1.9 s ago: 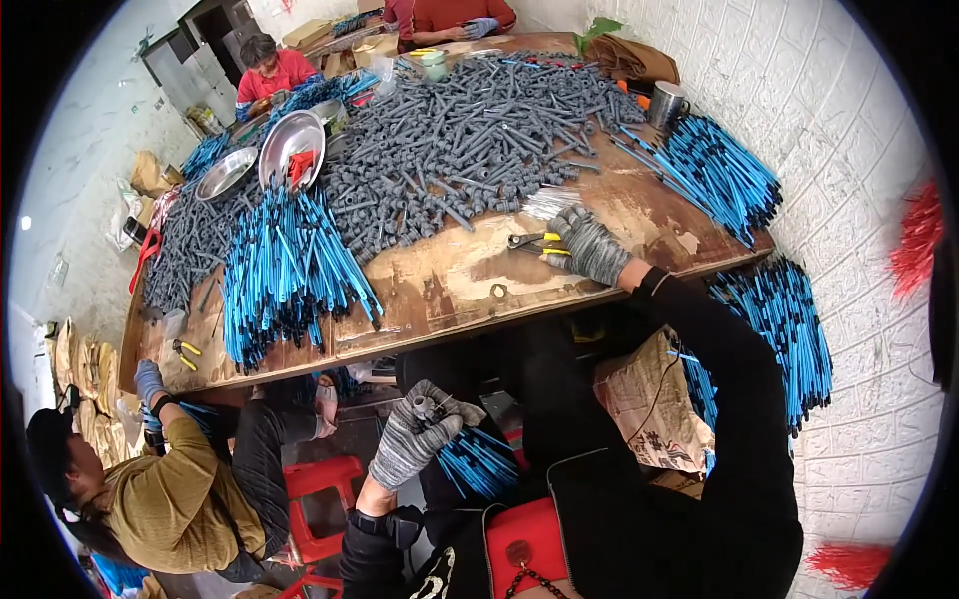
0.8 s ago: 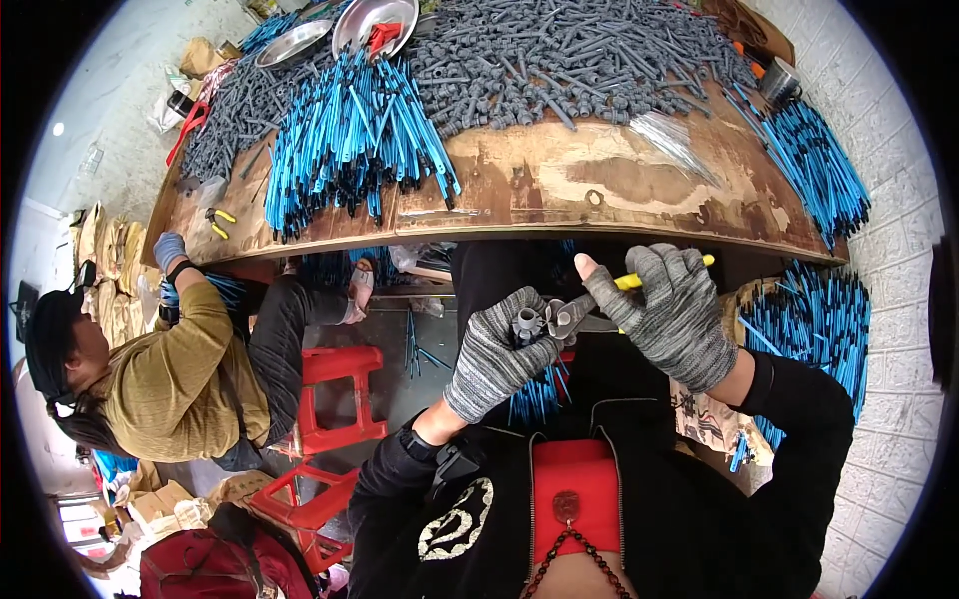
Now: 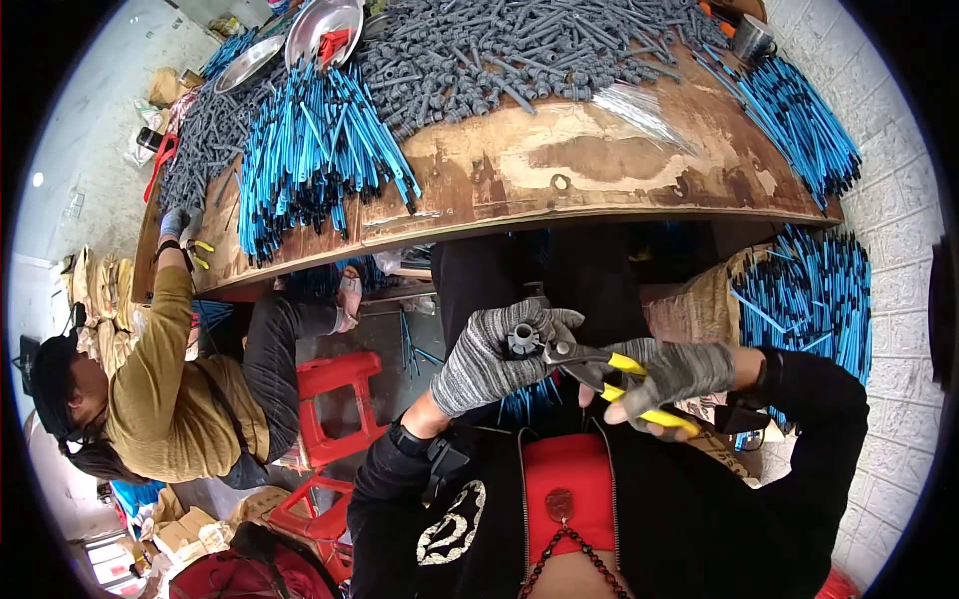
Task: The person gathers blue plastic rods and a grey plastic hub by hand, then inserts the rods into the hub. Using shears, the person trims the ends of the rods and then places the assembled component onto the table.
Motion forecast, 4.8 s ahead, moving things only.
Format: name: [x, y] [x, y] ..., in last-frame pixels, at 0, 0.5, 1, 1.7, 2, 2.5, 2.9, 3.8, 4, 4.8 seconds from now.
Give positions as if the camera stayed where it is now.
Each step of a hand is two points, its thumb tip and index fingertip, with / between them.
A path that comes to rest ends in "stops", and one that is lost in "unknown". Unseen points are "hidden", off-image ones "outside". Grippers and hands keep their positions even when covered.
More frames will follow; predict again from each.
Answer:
yellow-handled shears: [607, 374] [589, 341] [574, 325] [595, 324] [564, 342] [566, 340] [567, 339] [561, 319] [568, 368] [559, 358]
bundle of blue plastic rods: [527, 380] [523, 367] [515, 367] [504, 361] [504, 368] [510, 370] [510, 371] [504, 370] [503, 382] [498, 376]
left hand: [557, 348]/[555, 332] [549, 340]/[544, 316] [539, 347]/[526, 327] [522, 334]/[509, 305] [525, 356]/[511, 313] [535, 354]/[518, 313] [536, 377]/[527, 323] [542, 365]/[532, 303] [534, 379]/[533, 312] [525, 374]/[529, 305]
right hand: [609, 409]/[589, 363] [598, 363]/[585, 330] [580, 338]/[591, 361] [580, 346]/[573, 345] [571, 365]/[563, 342] [567, 359]/[559, 322] [572, 357]/[559, 314] [586, 358]/[589, 305] [579, 394]/[588, 376] [597, 393]/[578, 373]

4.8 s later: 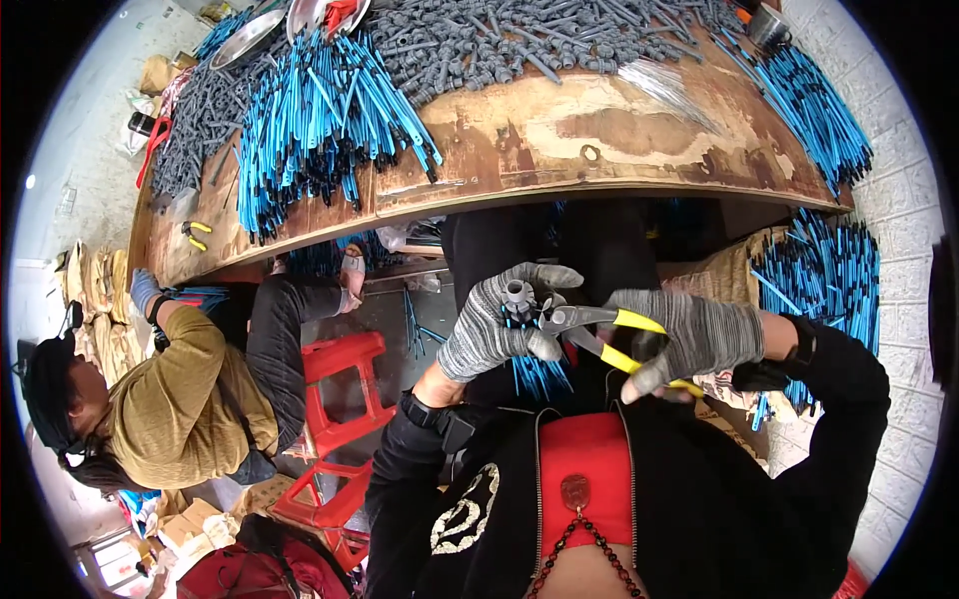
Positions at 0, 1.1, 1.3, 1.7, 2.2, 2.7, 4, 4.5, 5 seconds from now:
yellow-handled shears: [608, 335] [601, 330] [603, 341] [622, 326] [624, 181] [661, 134] stops
bundle of blue plastic rods: [533, 356] [532, 364] [530, 368] [538, 362] [463, 347] [557, 234] [554, 402] [561, 399] [560, 390]
left hand: [564, 354]/[561, 280] [563, 361]/[551, 313] [564, 367]/[552, 320] [580, 375]/[575, 322] [409, 249]/[416, 246] [456, 204]/[480, 197] [541, 402]/[548, 390] [548, 401]/[558, 392] [534, 386]/[544, 375]
right hand: [637, 371]/[615, 351] [607, 345]/[602, 346] [605, 360]/[614, 380] [620, 355]/[655, 362] [626, 206]/[633, 178] [562, 283]/[553, 221] [572, 402]/[561, 374] [576, 393]/[568, 374] [572, 375]/[563, 350]

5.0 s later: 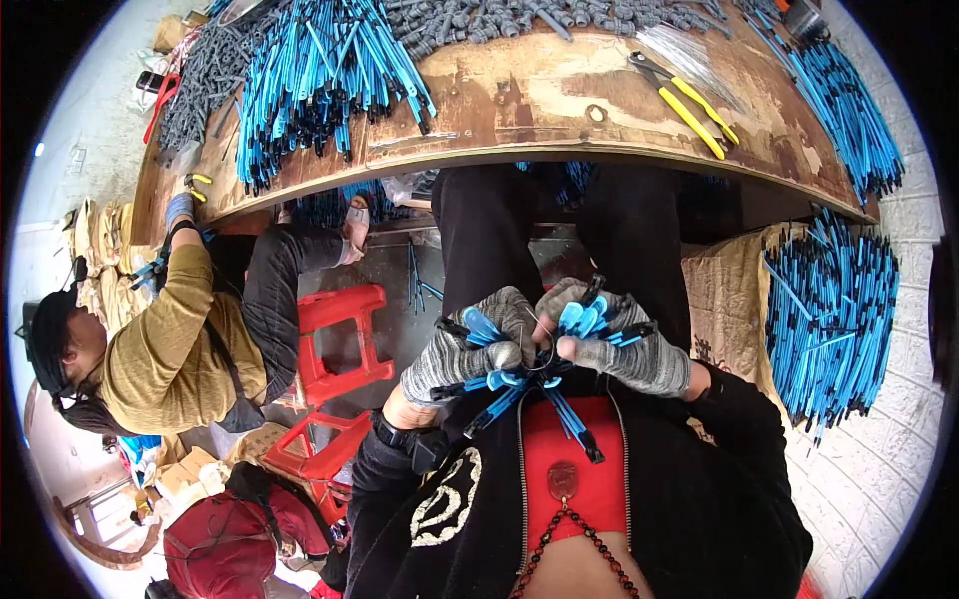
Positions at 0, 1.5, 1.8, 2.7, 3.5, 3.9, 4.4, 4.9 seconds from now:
bundle of blue plastic rods: [539, 362] [517, 310] [494, 306] [539, 361] [549, 362] [549, 355] [533, 338] [537, 362]
grey plastic hub: hidden hidden [531, 4] [537, 328] [550, 343] [547, 342] [532, 332] [535, 352]
left hand: [511, 355]/[526, 344] [497, 313]/[507, 286] [481, 315]/[496, 284] [532, 371]/[540, 333] [541, 374]/[537, 337] [538, 368]/[540, 314] [521, 366]/[528, 315] [502, 350]/[520, 337]
right hand: [555, 348]/[548, 318] [554, 30]/[554, 34] [520, 8]/outside [553, 312]/[551, 314] [564, 337]/[558, 326] [564, 341]/[550, 321] [531, 360]/[543, 316] [539, 376]/[546, 339]

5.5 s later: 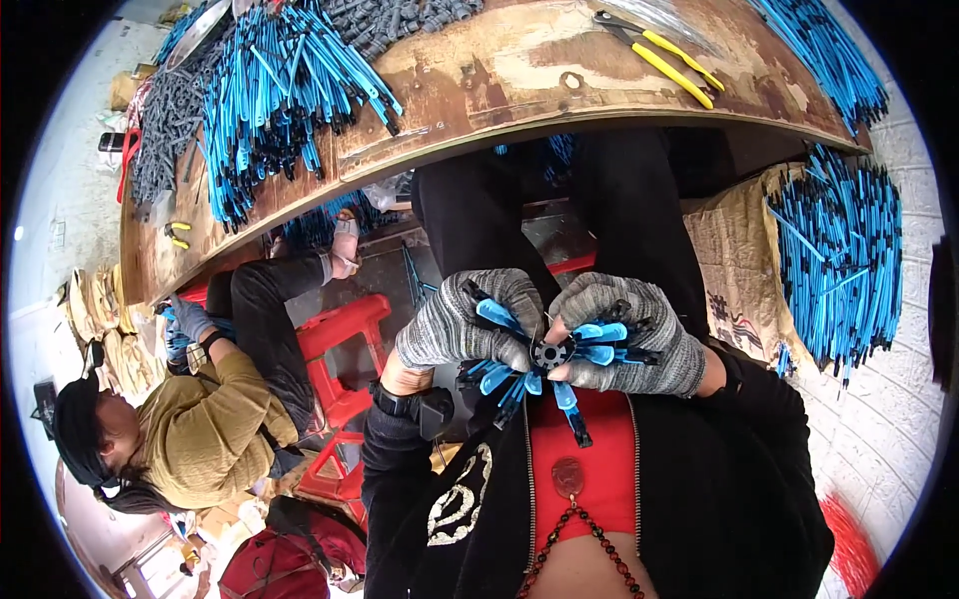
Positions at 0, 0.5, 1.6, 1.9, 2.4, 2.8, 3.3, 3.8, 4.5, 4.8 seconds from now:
yellow-handled shears: [659, 55] [659, 55] [659, 55] [659, 55] [659, 55] [659, 55] [659, 55] [668, 55] [614, 340] [617, 325]
bundle of blue plastic rods: [550, 362] [548, 351] [550, 254] [554, 270] [564, 289] [564, 289] [538, 283] [534, 318] [540, 334] [543, 320]
grey plastic hub: [550, 355] [548, 343] [542, 253] [549, 265] [555, 298] [553, 296] [527, 290] [520, 315] [517, 337] [522, 326]
left hand: [524, 366]/[528, 334] [530, 353]/[529, 317] [555, 283]/[531, 239] [567, 295]/[548, 249] [580, 316]/[566, 291] [578, 316]/[560, 288] [558, 306]/[547, 282] [551, 320]/[539, 298] [563, 366]/[560, 320] [565, 352]/[558, 302]
right hand: [562, 378]/[560, 336] [556, 371]/[548, 329] [561, 290]/[559, 230] [646, 287]/[601, 218] [587, 311]/[579, 299] [583, 308]/[576, 293] [613, 259]/[607, 245] [663, 83]/[676, 53] [618, 347]/[595, 312] [627, 329]/[597, 292]

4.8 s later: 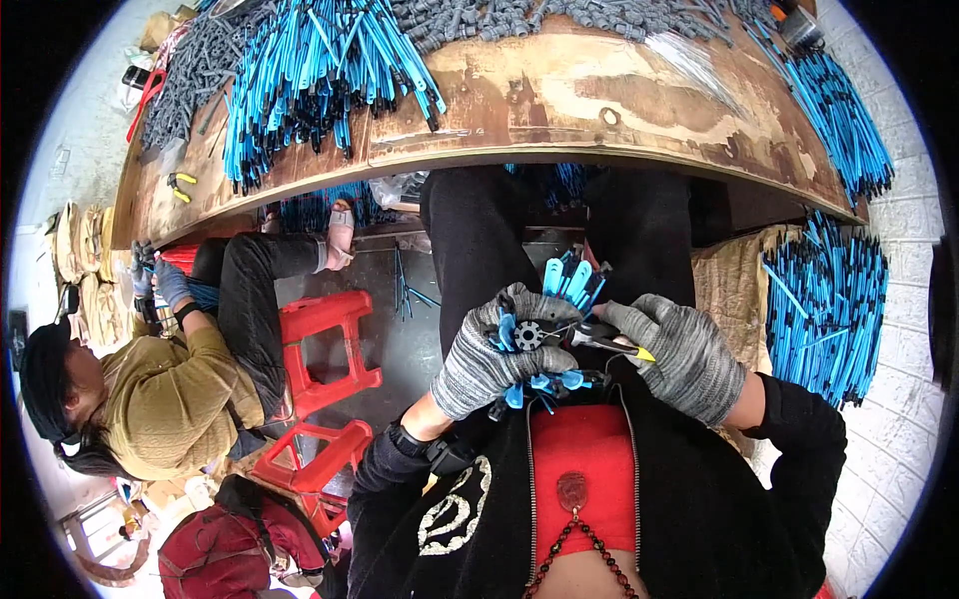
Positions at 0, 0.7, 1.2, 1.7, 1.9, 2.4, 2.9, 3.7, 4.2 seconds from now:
yellow-handled shears: [617, 346] [601, 357] [599, 322] [600, 309] [591, 352] [577, 355] [598, 365] [580, 365] [566, 298]
bundle of blue plastic rods: [548, 332] [520, 326] [519, 305] [523, 308] [515, 330] [516, 329] [522, 330] [513, 341] [456, 314]
grey plastic hub: [527, 335] [516, 325] [516, 297] [517, 297] [509, 323] [506, 329] [513, 331] [497, 339] [436, 300]
left hand: [565, 366]/[565, 317] [546, 358]/[527, 311] [530, 292]/[532, 260] [543, 319]/[540, 283] [540, 335]/[542, 299] [533, 365]/[536, 311] [540, 374]/[548, 326] [524, 382]/[529, 351] [446, 309]/[457, 287]
right hand: [624, 352]/[603, 313] [600, 387]/[579, 343] [601, 367]/[586, 325] [598, 344]/[589, 296] [599, 374]/[589, 347] [579, 363]/[578, 368] [610, 397]/[584, 365] [582, 381]/[588, 394] [587, 327]/[588, 317]

